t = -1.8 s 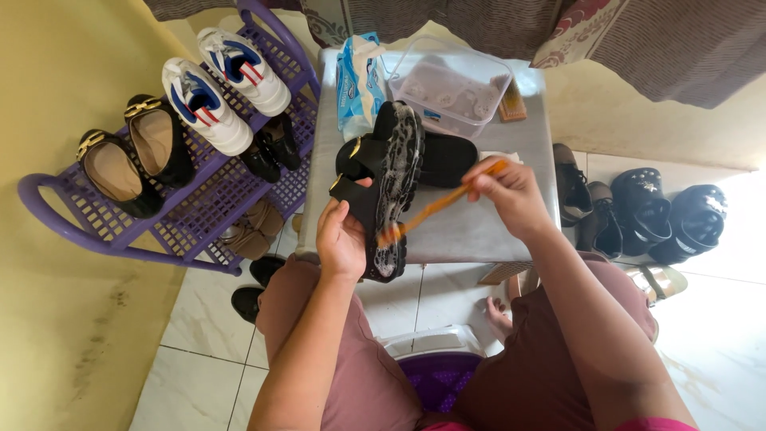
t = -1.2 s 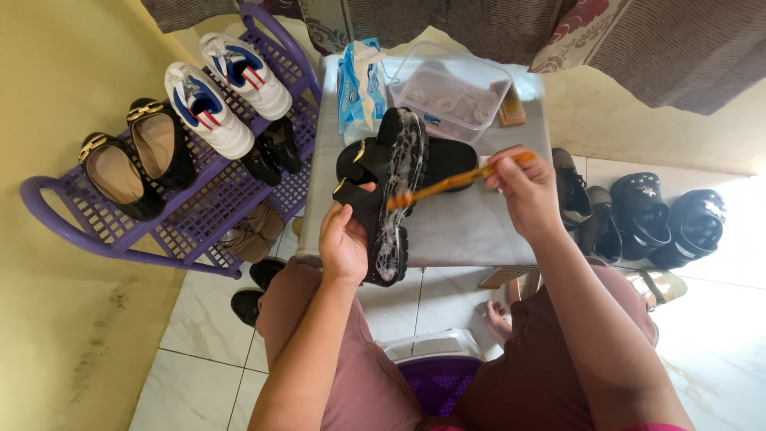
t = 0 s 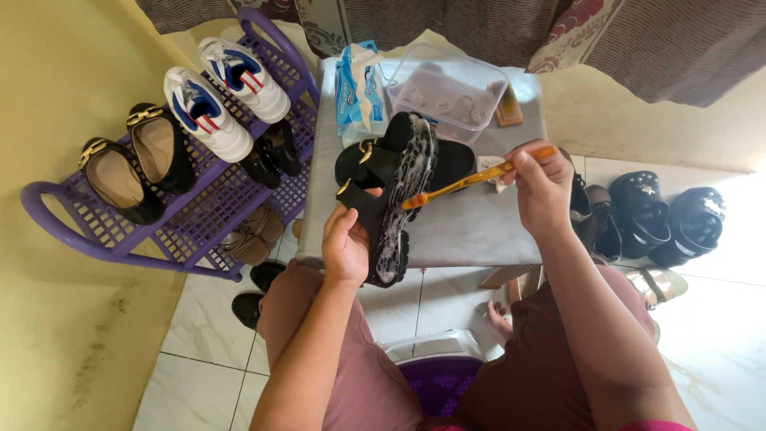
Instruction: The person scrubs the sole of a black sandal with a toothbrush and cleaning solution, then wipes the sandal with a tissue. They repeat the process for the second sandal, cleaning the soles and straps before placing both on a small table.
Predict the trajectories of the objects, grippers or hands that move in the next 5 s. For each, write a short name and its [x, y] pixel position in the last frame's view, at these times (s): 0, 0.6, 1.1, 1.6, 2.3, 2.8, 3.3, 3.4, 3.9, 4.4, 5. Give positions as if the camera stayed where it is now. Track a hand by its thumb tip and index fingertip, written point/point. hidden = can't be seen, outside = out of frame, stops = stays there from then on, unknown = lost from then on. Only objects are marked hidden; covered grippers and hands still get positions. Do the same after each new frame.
orange toothbrush: [478, 178] [497, 150] [482, 168] [489, 157] [485, 160] [481, 162] [474, 169] [474, 167] [476, 163] [482, 155] [489, 151]
right hand: [519, 151]/[513, 155] [549, 139]/[536, 140] [527, 146]/[517, 148] [537, 141]/[536, 143] [535, 146]/[534, 144] [529, 145]/[525, 143] [517, 150]/[513, 148] [519, 149]/[515, 150] [524, 148]/[519, 147] [532, 145]/[527, 144] [540, 142]/[536, 142]

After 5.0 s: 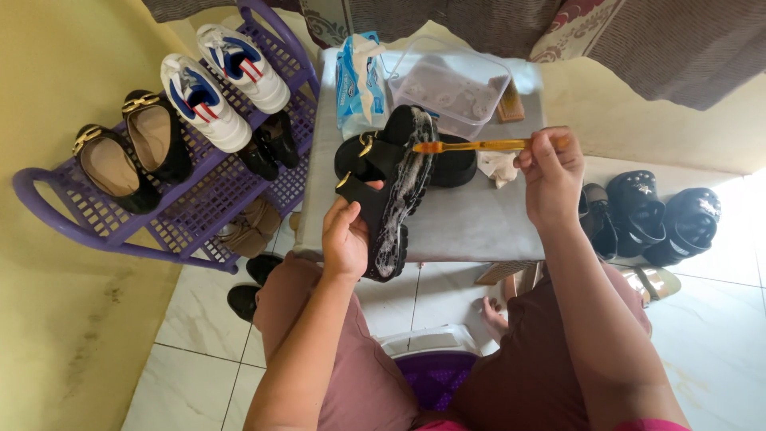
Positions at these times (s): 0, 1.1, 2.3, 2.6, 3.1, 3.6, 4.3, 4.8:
orange toothbrush: [491, 145] [474, 172] [462, 181] [461, 181] [470, 173] [474, 171] [485, 157] [487, 156]
right hand: [542, 137]/[538, 137] [517, 149]/[518, 150] [503, 159]/[502, 156] [504, 157]/[502, 155] [514, 152]/[513, 152] [518, 149]/[516, 150] [534, 143]/[532, 144] [537, 140]/[535, 142]

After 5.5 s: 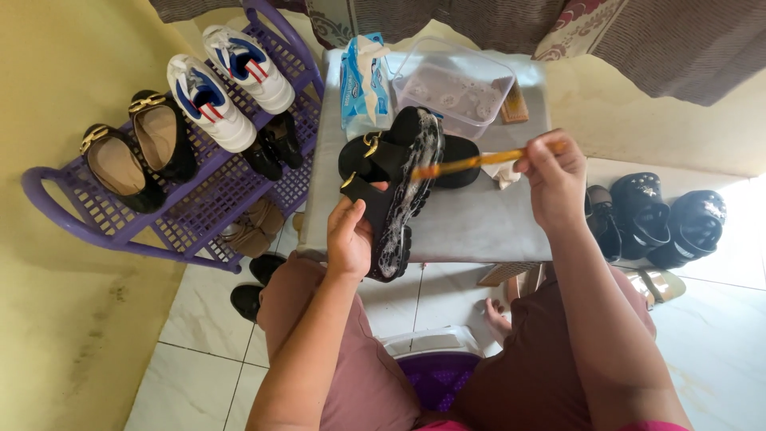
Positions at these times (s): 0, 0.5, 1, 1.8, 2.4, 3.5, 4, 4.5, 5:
orange toothbrush: [487, 159] [477, 169] [462, 189] [468, 176] [463, 180] [456, 183] [476, 165] [455, 192] [446, 194]
left hand: [365, 196]/[375, 185] [362, 195]/[372, 184] [361, 196]/[371, 184] [360, 193]/[370, 183] [357, 193]/[368, 185] [355, 194]/[364, 181] [354, 190]/[362, 182] stops
right hand: [534, 142]/[535, 145] [521, 150]/[521, 148] [498, 168]/[501, 164] [510, 157]/[507, 155] [506, 160]/[503, 159] [497, 164]/[497, 163] [524, 149]/[520, 151] [489, 169]/[490, 166] [482, 172]/[483, 171]

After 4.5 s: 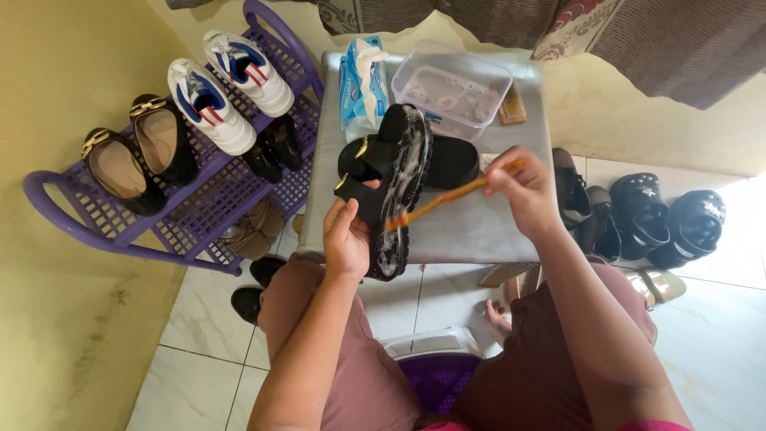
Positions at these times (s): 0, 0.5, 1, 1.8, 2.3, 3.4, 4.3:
orange toothbrush: [455, 194] [448, 195] [447, 186] [454, 176] [503, 143] [550, 149] [534, 178]
white tissue: [487, 162] [487, 162] [487, 162] [487, 162] [487, 162] [487, 162] [534, 132]
left hand: [354, 193]/[362, 180] [352, 191]/[362, 184] [343, 191]/[354, 182] [338, 191]/[348, 181] [341, 192]/[351, 183] [345, 198]/[355, 186] [352, 197]/[364, 186]
right hand: [489, 171]/[490, 168] [482, 174]/[483, 173] [487, 166]/[482, 166] [497, 159]/[493, 156] [555, 136]/[553, 137] [562, 154]/[565, 151] [548, 132]/[545, 134]

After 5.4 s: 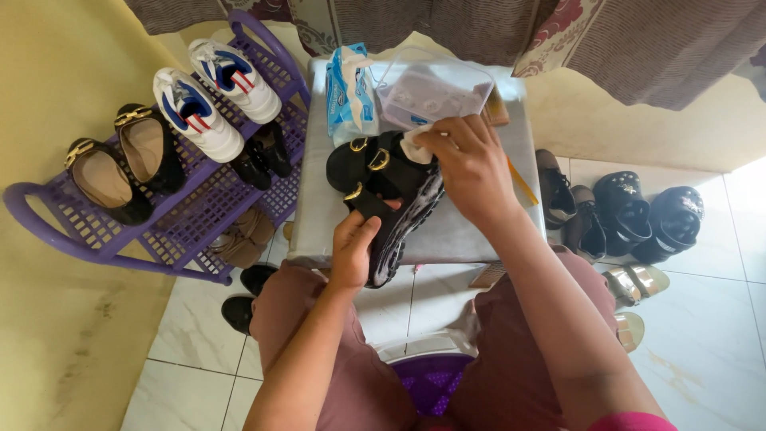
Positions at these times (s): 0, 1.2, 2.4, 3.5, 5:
black sandal with gold buckles: [389, 201] [394, 196] [343, 172] [389, 196] [395, 198]
white tissue: [416, 146] [431, 126] [366, 256] [414, 181] [442, 166]
left hand: [377, 210]/[390, 202] [378, 208]/[390, 196] [317, 201]/[319, 181] [372, 208]/[381, 198] [379, 215]/[391, 204]
right hand: [441, 137]/[421, 141] [456, 137]/[438, 123] [375, 258]/[366, 262] [414, 193]/[414, 187] [445, 171]/[451, 182]

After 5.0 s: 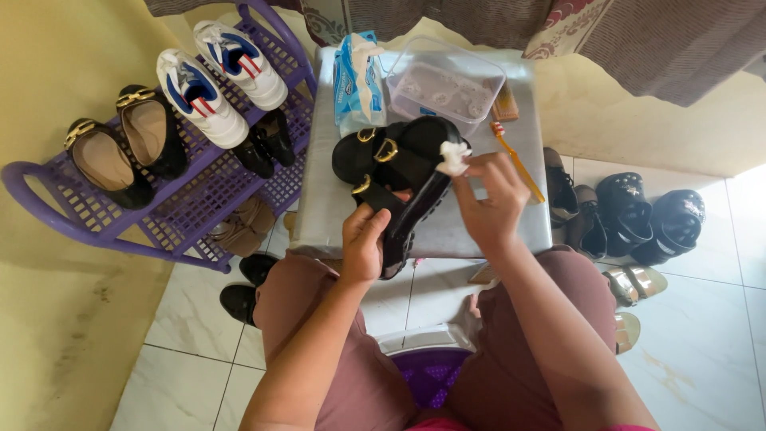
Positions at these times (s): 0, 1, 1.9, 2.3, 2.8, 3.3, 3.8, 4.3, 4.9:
black sandal with gold buckles: [403, 189] [397, 186] [385, 185] [368, 176] [389, 184] [367, 176] [352, 168] [377, 168] [345, 164]
white tissue: [454, 158] [413, 187] [420, 175] [387, 218] [436, 164] [381, 223] [383, 269] [388, 222] [395, 256]
left hand: [387, 206]/[399, 195] [377, 201]/[389, 190] [357, 190]/[367, 192] [334, 195]/[343, 177] [367, 200]/[377, 190] [342, 198]/[352, 185] [319, 195]/[326, 177] [342, 213]/[374, 172] [316, 211]/[333, 172]
right hand: [456, 163]/[462, 175] [417, 196]/[418, 200] [426, 186]/[427, 192] [393, 224]/[396, 226] [439, 174]/[444, 178] [388, 228]/[380, 229] [394, 264]/[393, 267] [398, 229]/[392, 222] [407, 252]/[405, 252]

